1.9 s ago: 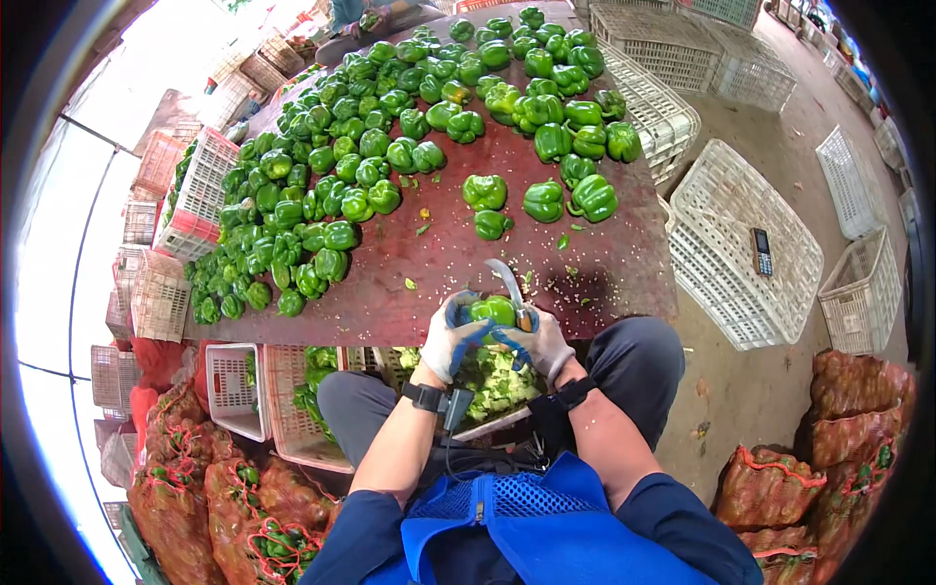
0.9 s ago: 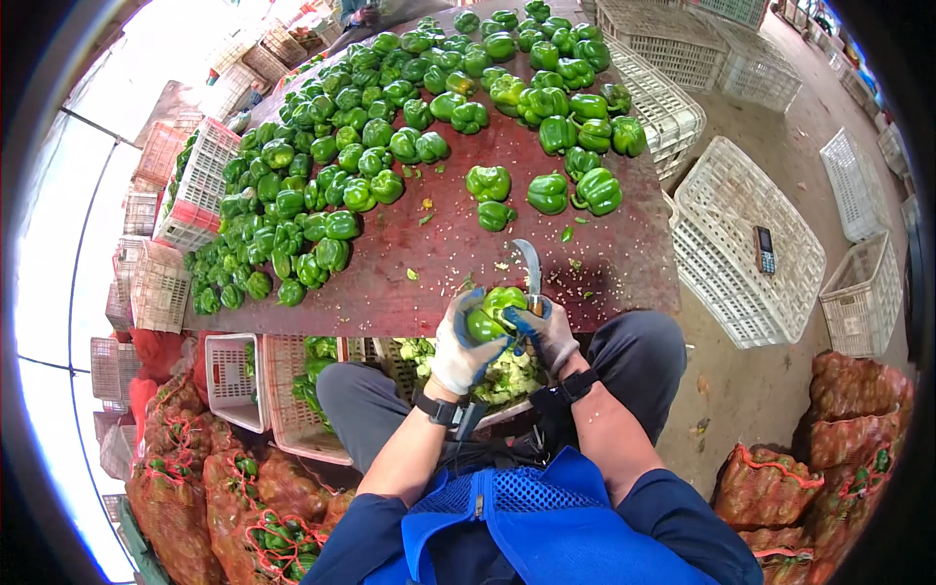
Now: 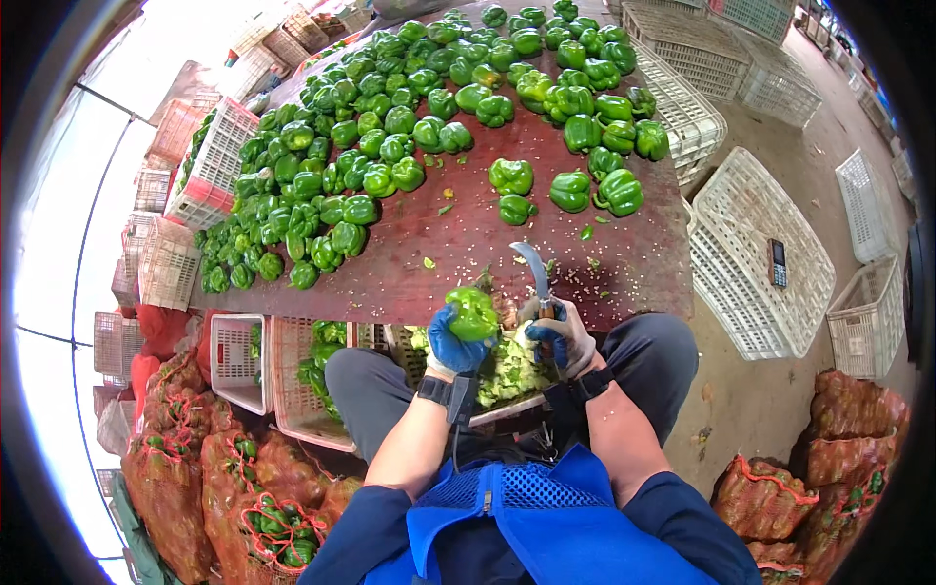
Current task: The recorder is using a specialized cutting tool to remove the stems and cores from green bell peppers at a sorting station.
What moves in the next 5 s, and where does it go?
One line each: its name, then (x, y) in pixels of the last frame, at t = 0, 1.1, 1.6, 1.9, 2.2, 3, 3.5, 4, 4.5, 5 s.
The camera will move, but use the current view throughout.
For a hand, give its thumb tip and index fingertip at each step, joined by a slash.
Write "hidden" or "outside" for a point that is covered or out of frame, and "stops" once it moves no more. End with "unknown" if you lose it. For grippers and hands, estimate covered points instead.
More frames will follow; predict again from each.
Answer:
curved knife: (540, 281) (540, 283) (514, 316) (516, 324) (515, 323) (504, 317) (522, 296) (528, 289) (547, 268) (568, 265)
green bell pepper with blemish: (471, 313) (501, 315) (481, 303) (489, 308) (489, 311) (480, 304) (438, 293) (397, 315) hidden hidden
blemished pepper piece: hidden hidden hidden hidden hidden (495, 297) (494, 280) (494, 280) (494, 280) (513, 306)
left hand: (448, 305)/(471, 290) (505, 339)/(488, 283) (501, 321)/(462, 284) (509, 325)/(473, 289) (506, 326)/(476, 297) (486, 311)/(472, 297) (440, 295)/(438, 280) (398, 317)/(398, 297) (304, 335)/(288, 321) (521, 333)/(523, 296)
right hand: (528, 324)/(522, 314) (522, 327)/(519, 301) (514, 334)/(516, 315) (510, 339)/(517, 325) (508, 335)/(517, 324) (508, 341)/(517, 328) (520, 326)/(527, 322) (526, 323)/(531, 316) (534, 302)/(536, 297) (548, 297)/(551, 294)

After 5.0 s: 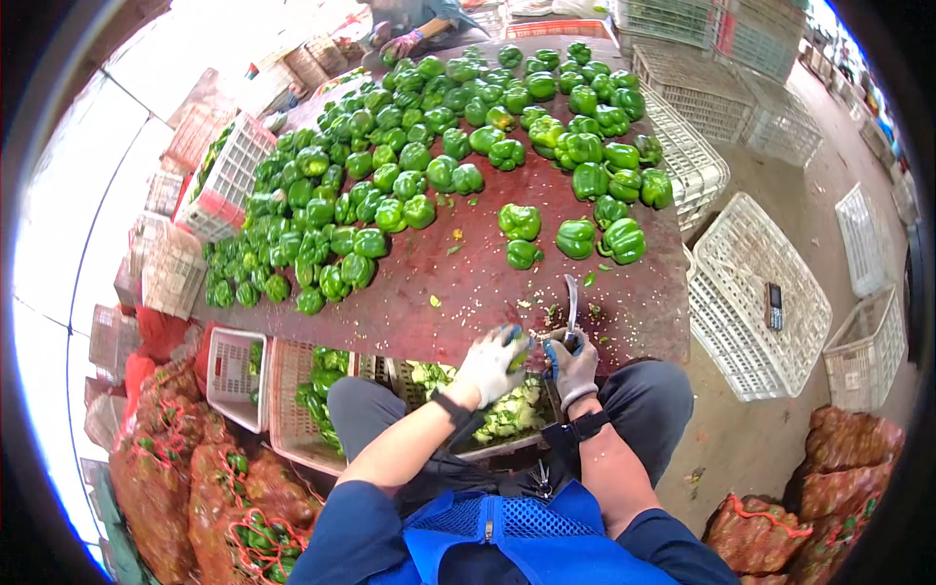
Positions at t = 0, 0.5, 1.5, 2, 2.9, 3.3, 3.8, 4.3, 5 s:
curved knife: (572, 310) (562, 312) (516, 333) (519, 334) (545, 315) (565, 310) (553, 314) (557, 315) (542, 321)
light green bell pepper: (519, 222) (516, 223) (496, 334) (501, 329) (507, 345) (508, 348) (511, 349) (517, 350) (505, 367)
left hand: (522, 373)/(526, 338) (503, 241)/(506, 211) (487, 326)/(484, 323) (495, 342)/(478, 315) (504, 360)/(503, 337) (492, 358)/(498, 332) (513, 373)/(496, 321) (517, 363)/(503, 324) (498, 353)/(508, 334)
right hand: (551, 340)/(554, 337) (541, 347)/(546, 338) (517, 354)/(526, 334) (516, 351)/(527, 323) (518, 361)/(521, 337) (538, 347)/(530, 337) (521, 355)/(529, 331) (528, 351)/(530, 339) (518, 371)/(524, 349)

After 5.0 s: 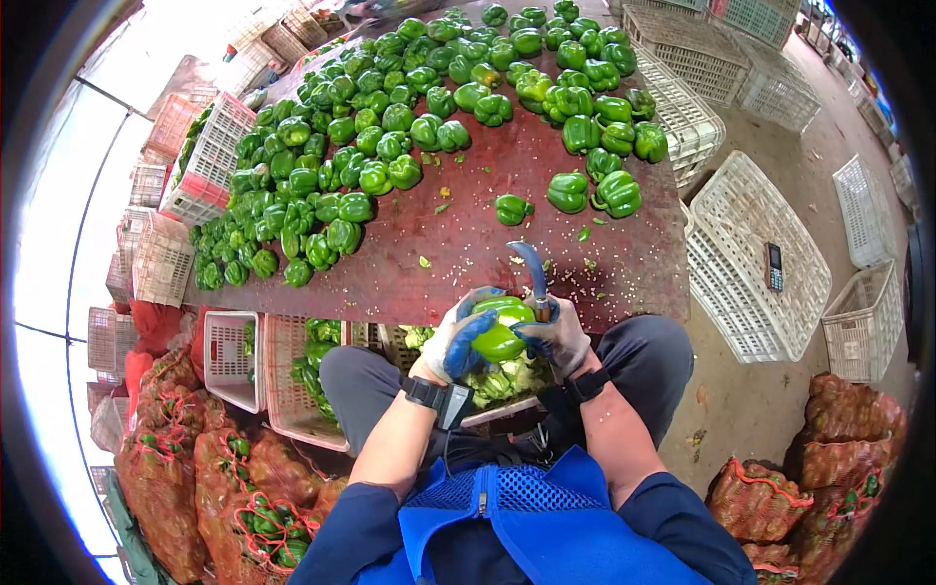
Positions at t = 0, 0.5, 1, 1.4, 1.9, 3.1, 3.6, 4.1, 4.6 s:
curved knife: (537, 278) (518, 286) (525, 281) (508, 296) (513, 311) (553, 268) (547, 270) (527, 288) (544, 284)
light green bell pepper: (500, 328) (492, 338) (490, 336) (475, 340) (465, 354) hidden hidden hidden hidden
small green bell pepper: (512, 209) (512, 209) (512, 209) (512, 209) (512, 209) (517, 206) (510, 272) (510, 277) (501, 275)
left hand: (491, 313)/(502, 292) (480, 324)/(494, 303) (475, 320)/(488, 302) (469, 330)/(470, 309) (454, 338)/(463, 318) (517, 220)/(504, 187) (507, 286)/(506, 258) (512, 291)/(501, 267) (492, 274)/(481, 257)
right hand: (514, 331)/(518, 308) (508, 341)/(510, 323) (508, 338)/(514, 316) (505, 347)/(514, 325) (505, 369)/(508, 347) (543, 293)/(541, 295) (542, 291)/(536, 293) (529, 300)/(532, 301) (537, 310)/(542, 317)

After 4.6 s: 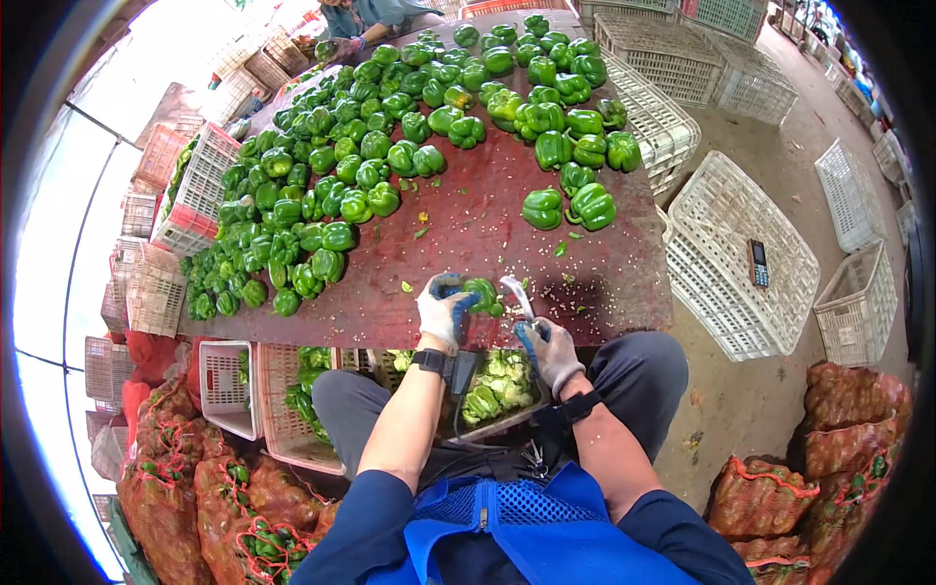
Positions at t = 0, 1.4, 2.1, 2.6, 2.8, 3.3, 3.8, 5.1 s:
curved knife: (524, 303) (506, 297) (529, 284) (528, 285) (519, 289) (523, 287) (506, 312) (512, 311)
small green bell pepper: (480, 297) (481, 336) (488, 342) (491, 338) (491, 338) (503, 337) (320, 353) hidden
lobed green bell pepper: (307, 279) (307, 279) (307, 279) (307, 279) (307, 279) (307, 279) (307, 279) (346, 276)
glossy green bell pepper: (328, 265) (328, 265) (328, 265) (328, 265) (328, 265) (328, 265) (328, 265) (375, 262)
oblong green bell pepper: (338, 235) (338, 235) (338, 235) (338, 235) (338, 235) (338, 235) (338, 235) (363, 231)
green bell pepper: hidden hidden hidden (267, 281) (267, 281) (267, 281) (267, 281) (325, 246)
large green bell pepper: hidden hidden hidden (274, 256) (274, 256) (274, 256) (274, 256) (336, 217)
left hand: (472, 296)/(460, 280) (479, 336)/(484, 320) (496, 336)/(503, 325) (497, 340)/(486, 320) (496, 343)/(487, 324) (497, 346)/(488, 321) (341, 339)/(335, 325) (335, 253)/(318, 239)
right hand: (518, 329)/(524, 335) (498, 349)/(500, 325) (511, 343)/(514, 322) (511, 341)/(517, 320) (506, 344)/(511, 325) (515, 340)/(520, 319) (511, 360)/(509, 338) (511, 348)/(511, 334)

